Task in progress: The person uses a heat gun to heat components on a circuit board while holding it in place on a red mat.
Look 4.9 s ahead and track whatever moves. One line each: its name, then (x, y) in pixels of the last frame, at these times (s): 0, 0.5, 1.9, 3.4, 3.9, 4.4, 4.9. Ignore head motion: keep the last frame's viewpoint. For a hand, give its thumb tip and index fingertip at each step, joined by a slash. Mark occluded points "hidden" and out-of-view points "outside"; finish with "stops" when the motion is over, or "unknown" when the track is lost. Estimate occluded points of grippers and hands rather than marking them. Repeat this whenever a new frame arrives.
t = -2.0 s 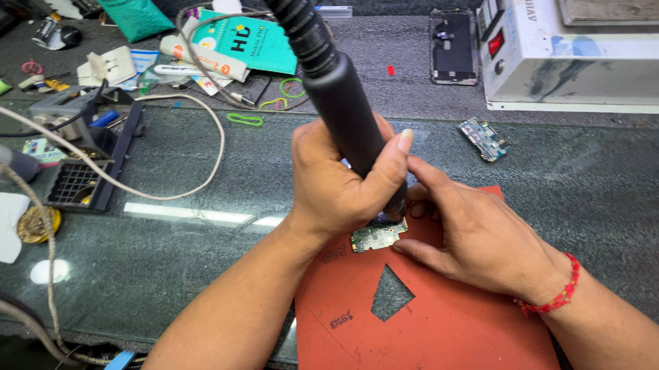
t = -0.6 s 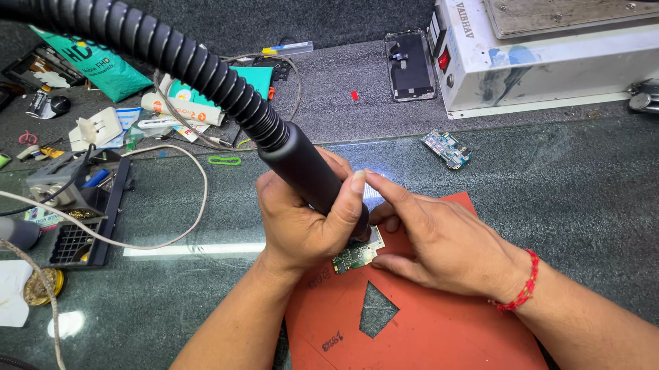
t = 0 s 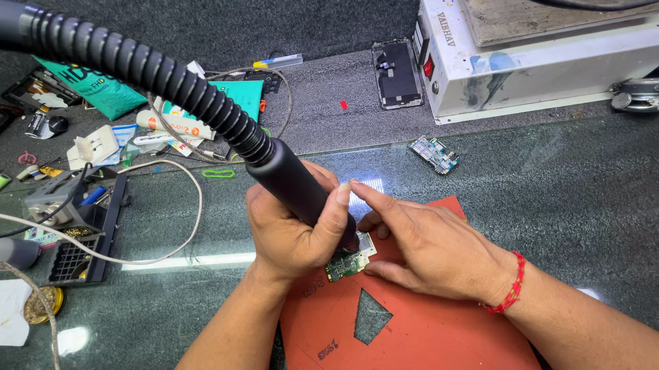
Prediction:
black heat gun with ribbed hose: (299, 190) (301, 193) (293, 192) (313, 180) (314, 180) (312, 178) (311, 174)
left hand: (347, 188)/(333, 197) (350, 187)/(334, 190) (347, 189)/(331, 192) (350, 201)/(323, 202) (352, 198)/(322, 198) (349, 198)/(322, 201) (346, 204)/(321, 203)
right hand: (370, 272)/(354, 182) (372, 272)/(354, 180) (369, 274)/(353, 179) (368, 270)/(357, 218) (366, 271)/(353, 214) (365, 273)/(347, 208) (368, 272)/(359, 213)

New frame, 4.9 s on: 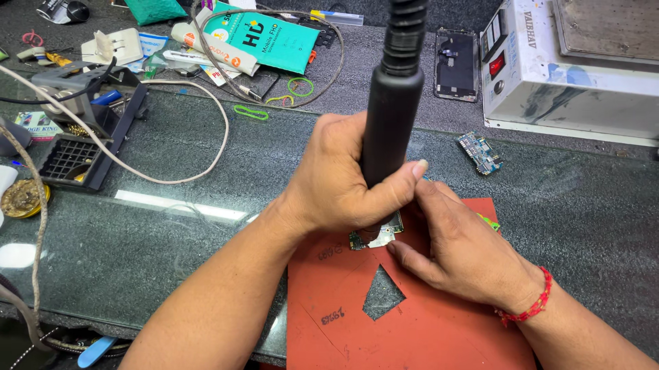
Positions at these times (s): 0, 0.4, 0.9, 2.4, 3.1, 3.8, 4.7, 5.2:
black heat gun with ribbed hose: (388, 129) (386, 129) (385, 126) (373, 121) (373, 115) (382, 125) stops
left hand: (418, 170)/(388, 163) (420, 163)/(389, 158) (417, 164)/(383, 159) (421, 143)/(391, 147) (420, 146)/(391, 152) (426, 151)/(396, 153) (430, 153)/(401, 157) (423, 151)/(391, 158)
right hand: (396, 247)/(404, 188) (396, 248)/(402, 188) (397, 248)/(403, 176) (394, 248)/(405, 168) (396, 248)/(405, 165) (395, 248)/(400, 172) (396, 248)/(398, 177) (398, 251)/(399, 170)

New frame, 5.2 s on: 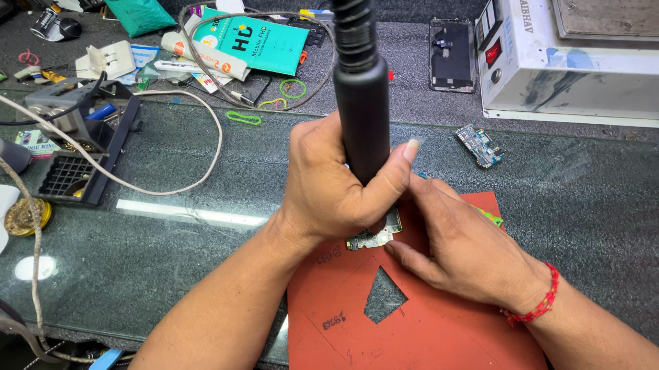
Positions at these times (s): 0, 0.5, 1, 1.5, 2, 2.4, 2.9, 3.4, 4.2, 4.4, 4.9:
black heat gun with ribbed hose: (364, 126) (355, 130) (346, 116) (358, 135) (348, 125) (349, 125) (362, 139) (362, 141) (362, 132) (367, 136) (356, 130)
small green circuit board: (373, 230) (372, 229) (374, 228) (372, 228) (371, 228) (370, 228) (383, 239) stops
left hand: (412, 148)/(380, 156) (417, 139)/(388, 159) (398, 144)/(372, 154) (409, 166)/(379, 169) (397, 147)/(366, 154) (403, 152)/(370, 156) (411, 167)/(379, 168) (412, 173)/(384, 178) (406, 169)/(367, 170) (412, 167)/(369, 171) (409, 162)/(372, 168)
right hand: (396, 250)/(393, 168) (399, 250)/(391, 175) (399, 249)/(402, 156) (395, 248)/(406, 162) (390, 248)/(396, 160) (390, 247)/(401, 160) (406, 255)/(399, 178) (406, 256)/(403, 184) (401, 256)/(397, 174) (405, 257)/(404, 188) (403, 258)/(399, 181)

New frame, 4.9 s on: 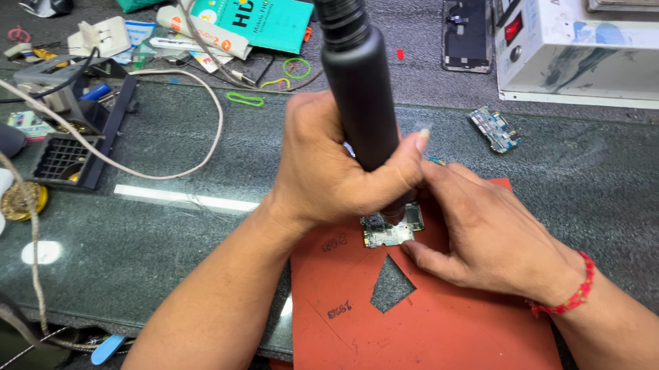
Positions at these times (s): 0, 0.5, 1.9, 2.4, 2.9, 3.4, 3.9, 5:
black heat gun with ribbed hose: (367, 105) (365, 103) (497, 151) (497, 138) (456, 165) (449, 173) (444, 189) (482, 184)
small green circuit board: (391, 226) (390, 225) (380, 213) stops
left hand: (425, 140)/(383, 147) (421, 135)/(375, 143) (400, 104)/(378, 101) (395, 128)/(368, 122) (395, 129)/(372, 121) stops
right hand: (411, 244)/(408, 163) (411, 245)/(406, 163) (435, 243)/(419, 163) (444, 200)/(460, 122) (433, 206)/(457, 153) (410, 203)/(441, 150) (404, 215)/(438, 164) (472, 183)/(472, 162)

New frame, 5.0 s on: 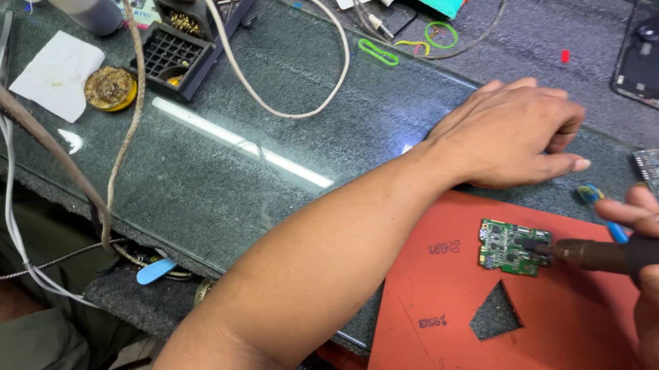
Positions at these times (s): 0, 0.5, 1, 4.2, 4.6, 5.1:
black heat gun with ribbed hose: (633, 257) outside outside hidden outside outside
left hand: (582, 167)/(543, 148) (579, 166)/(544, 145) (581, 167)/(545, 148) (601, 163)/(565, 142) stops
right hand: (626, 252)/(623, 227) (630, 272)/outside outside unknown

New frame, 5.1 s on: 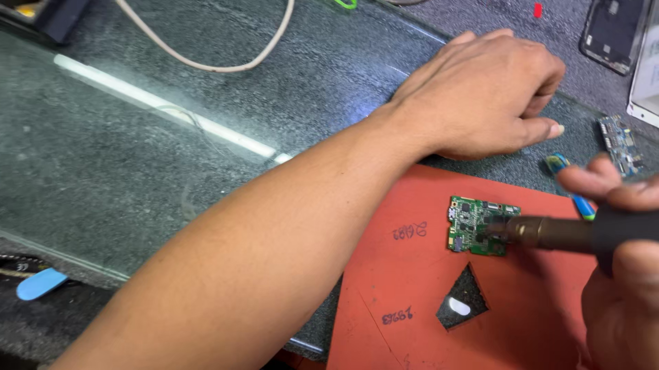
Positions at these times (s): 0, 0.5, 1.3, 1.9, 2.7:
black heat gun with ribbed hose: (618, 238) (633, 233) outside outside outside
right hand: (641, 257)/(602, 222) (648, 230)/(626, 203) (648, 266)/outside (615, 260)/outside (610, 255)/outside

